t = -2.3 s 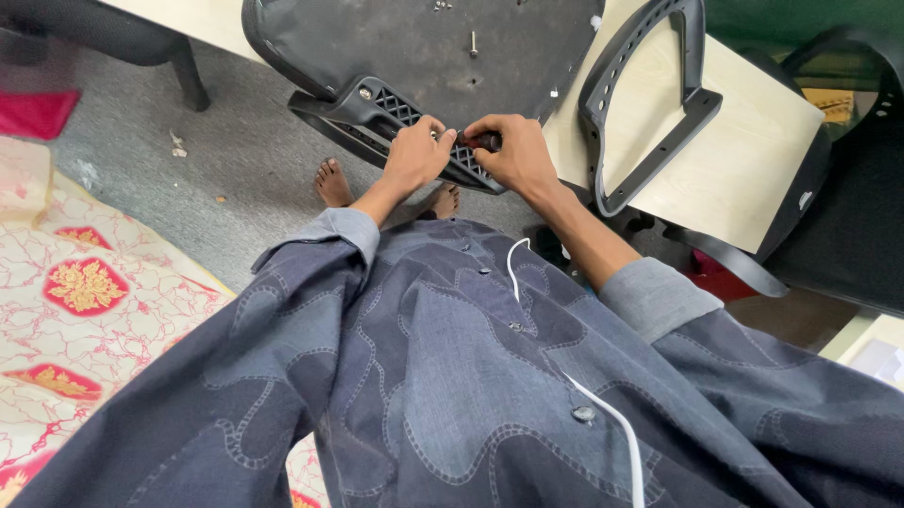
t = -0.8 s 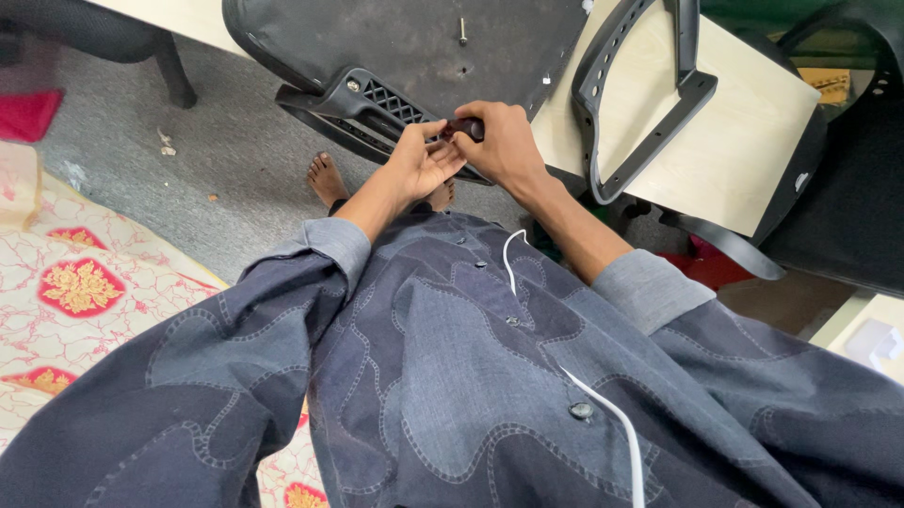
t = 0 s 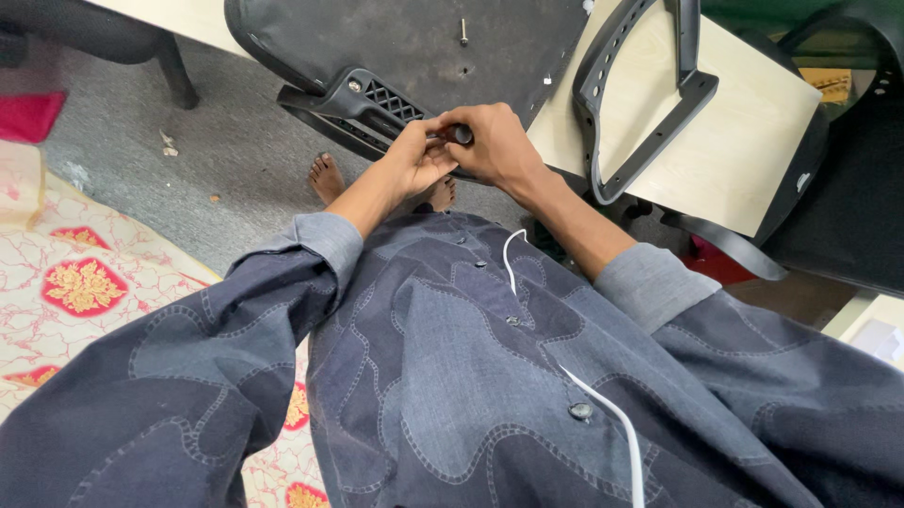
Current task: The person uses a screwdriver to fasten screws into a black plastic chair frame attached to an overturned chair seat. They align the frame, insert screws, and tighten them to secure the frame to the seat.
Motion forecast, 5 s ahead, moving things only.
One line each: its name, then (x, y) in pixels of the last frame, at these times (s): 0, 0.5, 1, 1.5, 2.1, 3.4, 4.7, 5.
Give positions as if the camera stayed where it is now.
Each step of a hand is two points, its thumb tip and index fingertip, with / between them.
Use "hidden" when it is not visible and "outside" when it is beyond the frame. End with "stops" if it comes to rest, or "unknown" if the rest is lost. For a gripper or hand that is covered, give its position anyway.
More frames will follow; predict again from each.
right hand: (451, 141)/(440, 116) (456, 151)/(436, 129) (456, 156)/(435, 132) (453, 144)/(454, 120) (448, 143)/(447, 124) (445, 149)/(439, 127) (445, 157)/(426, 128) (443, 137)/(437, 114)

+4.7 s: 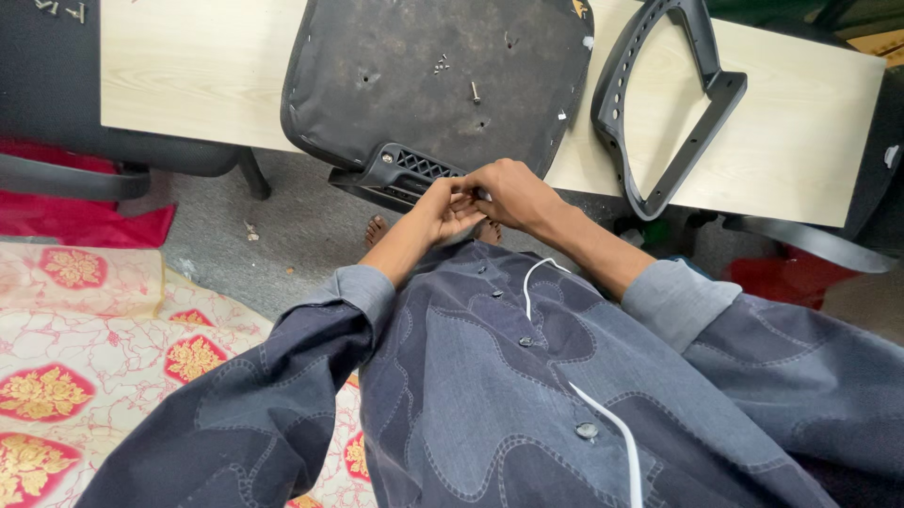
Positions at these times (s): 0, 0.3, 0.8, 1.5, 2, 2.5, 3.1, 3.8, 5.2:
screwdriver with dark red handle: (477, 192) (474, 181) (468, 184) hidden hidden (474, 182) (477, 177) (483, 177) (491, 179)
right hand: (476, 208)/(456, 186) (471, 190)/(464, 171) (469, 193)/(458, 175) (469, 204)/(455, 189) (476, 202)/(455, 182) (474, 192)/(464, 176) (476, 185)/(471, 170) (477, 182)/(471, 168) (476, 184)/(482, 168)

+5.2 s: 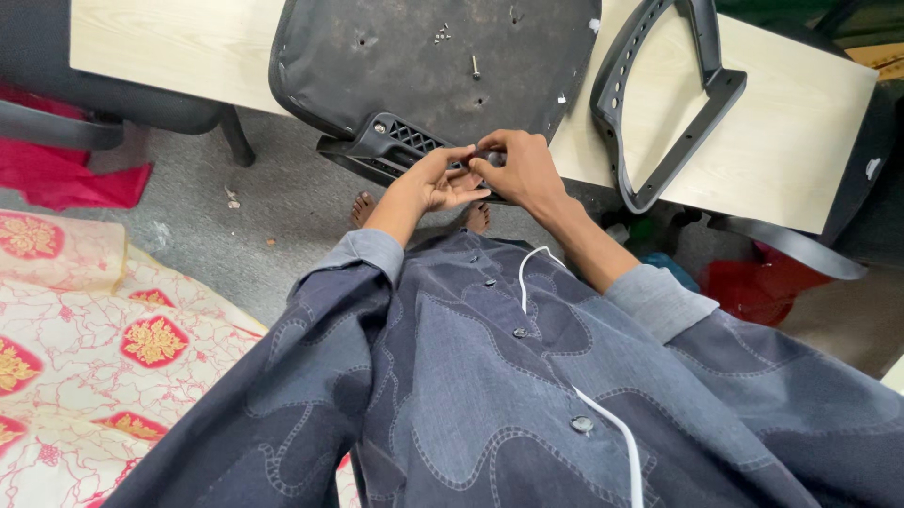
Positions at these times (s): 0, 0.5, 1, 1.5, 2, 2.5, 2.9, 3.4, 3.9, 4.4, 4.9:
screwdriver with dark red handle: (490, 158) (484, 167) (482, 176) (478, 170) (479, 167) (478, 177) (480, 176) (476, 173) (469, 167) (483, 167) (505, 167)
left hand: (470, 149)/(477, 163) (450, 178)/(449, 139) (464, 180)/(469, 157) (471, 176)/(480, 153) (471, 174)/(469, 151) (464, 175)/(475, 161) (463, 172)/(471, 153) (464, 172)/(473, 160) (455, 165)/(467, 152) (457, 171)/(461, 151) (398, 157)/(402, 157)
right hand: (475, 162)/(481, 145) (481, 176)/(476, 156) (473, 187)/(468, 164) (475, 179)/(466, 161) (470, 176)/(474, 160) (468, 182)/(465, 161) (470, 178)/(476, 158) (465, 181)/(473, 159) (461, 178)/(462, 152) (478, 173)/(474, 152) (500, 177)/(501, 154)

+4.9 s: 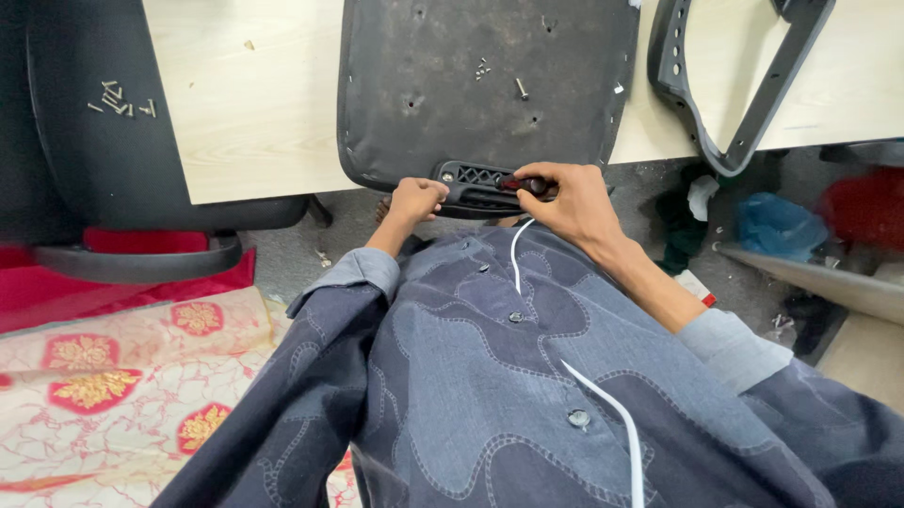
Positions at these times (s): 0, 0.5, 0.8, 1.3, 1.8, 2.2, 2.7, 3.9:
screwdriver with dark red handle: (527, 183) (528, 180) (526, 176) (513, 182) (499, 163) (467, 169) (460, 157) hidden
left hand: (442, 192)/(447, 190) (453, 178)/(455, 181) (468, 181)/(468, 187) (490, 175)/(503, 186) (487, 180)/(495, 185) (465, 188)/(457, 148) (468, 172)/(462, 147) (442, 184)/(446, 177)
right hand: (524, 194)/(520, 171) (525, 187)/(526, 166) (522, 183)/(525, 162) (508, 189)/(503, 168) (502, 167)/(492, 146) (495, 175)/(468, 169) (480, 155)/(453, 140) (500, 181)/(495, 165)

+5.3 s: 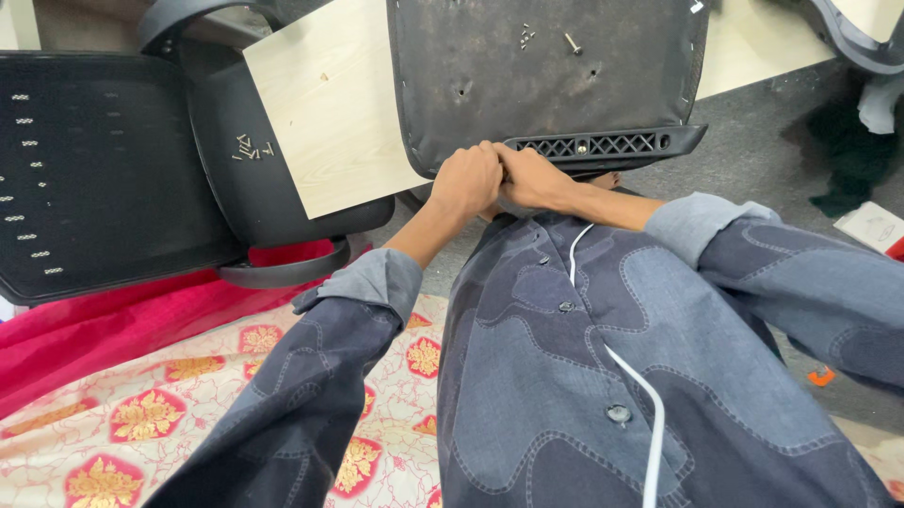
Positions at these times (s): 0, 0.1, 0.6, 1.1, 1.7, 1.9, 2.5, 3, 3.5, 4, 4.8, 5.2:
left hand: (495, 169)/(482, 164) (498, 166)/(481, 171) (491, 179)/(488, 168) (484, 137)/(475, 156) (506, 148)/(493, 137) (508, 147)/(494, 141) (501, 162)/(497, 132) (514, 153)/(494, 133) (506, 147)/(493, 137) (500, 156)/(489, 137) (504, 149)/(487, 138) (508, 153)/(495, 136)
right hand: (498, 181)/(487, 153) (499, 184)/(480, 155) (494, 182)/(485, 162) (497, 150)/(488, 153) (504, 135)/(497, 149) (504, 134)/(496, 146) (510, 143)/(504, 153) (515, 140)/(506, 149) (507, 146)/(499, 148) (512, 140)/(505, 153) stops

